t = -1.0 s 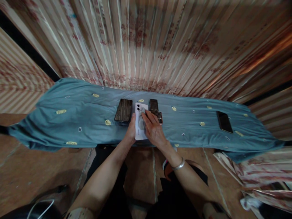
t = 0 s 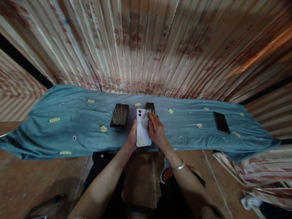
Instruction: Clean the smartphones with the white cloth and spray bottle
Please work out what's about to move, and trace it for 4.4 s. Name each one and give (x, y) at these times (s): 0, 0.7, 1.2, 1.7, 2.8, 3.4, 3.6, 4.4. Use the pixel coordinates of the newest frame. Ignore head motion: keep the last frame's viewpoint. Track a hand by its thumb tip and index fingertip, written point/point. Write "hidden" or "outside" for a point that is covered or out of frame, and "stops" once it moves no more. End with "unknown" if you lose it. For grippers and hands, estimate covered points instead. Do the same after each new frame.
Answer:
white-backed smartphone: (144, 128) (139, 128) (146, 121) (138, 124) (139, 122) (130, 118) (128, 117) (131, 117)
small white cloth: (146, 120) (142, 129) (147, 121) (137, 120) (139, 121) (133, 129) (131, 130) (130, 132)
left hand: (137, 120)/(147, 118) (132, 121)/(143, 118) (139, 115)/(149, 113) (130, 118)/(137, 115) (131, 115)/(141, 112) (120, 112)/(134, 110) (118, 111)/(133, 110) (122, 113)/(138, 112)
right hand: (150, 122)/(147, 113) (148, 129)/(143, 120) (150, 125)/(147, 114) (141, 125)/(136, 113) (143, 126)/(139, 115) (138, 133)/(133, 121) (138, 134)/(131, 124) (134, 133)/(129, 126)

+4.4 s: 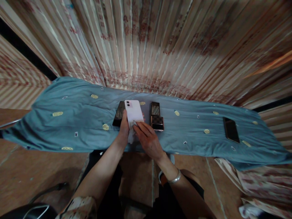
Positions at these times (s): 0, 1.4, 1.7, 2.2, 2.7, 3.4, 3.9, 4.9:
white-backed smartphone: (134, 116) (146, 124) (148, 127) (151, 132) (151, 134) (151, 135) (150, 130) (138, 118)
small white cloth: (132, 133) (149, 120) (153, 119) (155, 121) (151, 120) (152, 121) (155, 120) (142, 132)
left hand: (125, 111)/(142, 112) (140, 117)/(151, 116) (142, 119)/(154, 120) (147, 123)/(158, 126) (149, 123)/(157, 124) (149, 124)/(155, 119) (145, 121)/(156, 121) (129, 112)/(144, 111)
right hand: (137, 135)/(131, 126) (154, 122)/(152, 113) (158, 120)/(155, 112) (159, 119)/(155, 111) (156, 123)/(149, 114) (156, 124)/(150, 115) (159, 122)/(157, 111) (145, 136)/(143, 124)

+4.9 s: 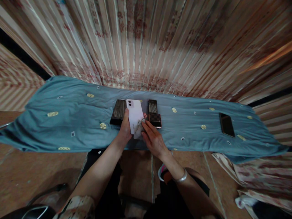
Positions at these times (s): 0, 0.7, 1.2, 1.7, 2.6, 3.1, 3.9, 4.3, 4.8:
white-backed smartphone: (136, 116) (137, 115) (139, 114) (151, 118) (155, 120) (153, 120) (155, 123) (153, 123) (153, 126)
small white cloth: (139, 130) (133, 132) (139, 131) (155, 122) (160, 124) (158, 128) (155, 118) (152, 119) (154, 116)
left hand: (126, 110)/(141, 109) (128, 110)/(143, 112) (135, 109)/(140, 109) (145, 116)/(145, 113) (149, 120)/(149, 117) (148, 116)/(151, 115) (153, 118)/(155, 118) (151, 120)/(152, 117) (153, 124)/(153, 120)
right hand: (142, 133)/(140, 122) (136, 134)/(134, 123) (142, 129)/(140, 119) (158, 118)/(153, 119) (162, 120)/(160, 122) (160, 124)/(158, 129) (159, 124)/(154, 114) (154, 125)/(149, 117) (157, 121)/(154, 111)

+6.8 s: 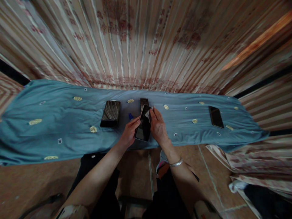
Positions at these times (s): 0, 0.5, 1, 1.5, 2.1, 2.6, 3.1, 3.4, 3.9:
right hand: (153, 120)/(149, 108) (152, 120)/(147, 108) (149, 122)/(143, 111) stops

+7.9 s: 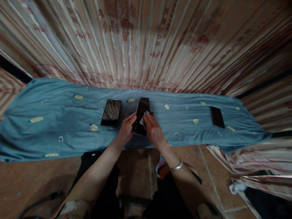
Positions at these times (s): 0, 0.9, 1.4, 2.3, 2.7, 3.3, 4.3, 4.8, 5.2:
right hand: (148, 125)/(142, 116) (148, 125)/(142, 116) (147, 126)/(141, 116) (143, 127)/(136, 117) (142, 129)/(134, 119) (139, 132)/(132, 121) (144, 129)/(136, 120) (146, 126)/(141, 118) (151, 122)/(146, 116)

